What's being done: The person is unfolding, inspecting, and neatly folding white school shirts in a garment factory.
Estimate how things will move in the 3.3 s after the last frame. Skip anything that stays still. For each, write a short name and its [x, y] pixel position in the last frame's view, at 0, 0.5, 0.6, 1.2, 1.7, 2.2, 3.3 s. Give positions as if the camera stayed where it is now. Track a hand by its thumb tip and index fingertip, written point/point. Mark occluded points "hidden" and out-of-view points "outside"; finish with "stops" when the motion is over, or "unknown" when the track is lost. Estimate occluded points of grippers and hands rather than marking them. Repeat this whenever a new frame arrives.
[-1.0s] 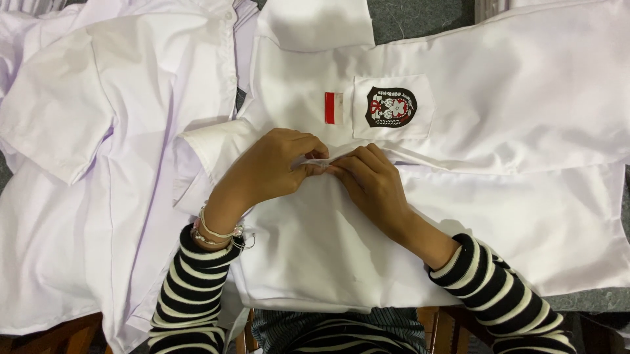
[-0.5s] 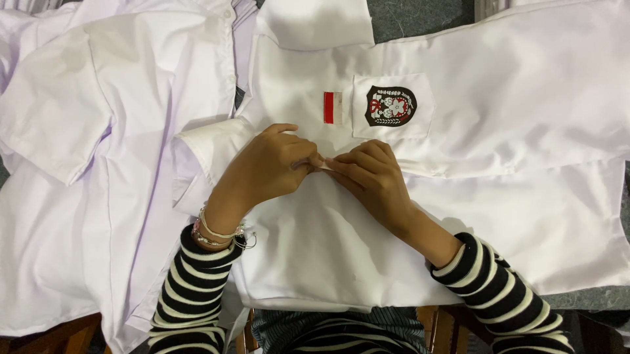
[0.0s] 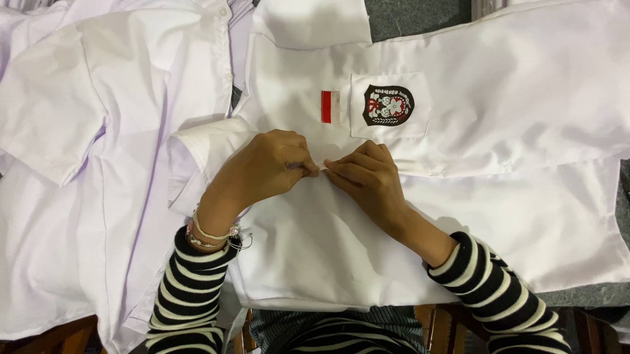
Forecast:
white school shirt with crest pocket and flag patch: [415, 163] [416, 164] [415, 164] [415, 166] [417, 166] [418, 167] [425, 174]
left hand: [313, 168]/[307, 175] [315, 168]/[306, 176] [314, 168]/[307, 175] [315, 170]/[312, 163] [316, 167]/[317, 166] [316, 168]/[318, 166] [271, 116]/[236, 115]

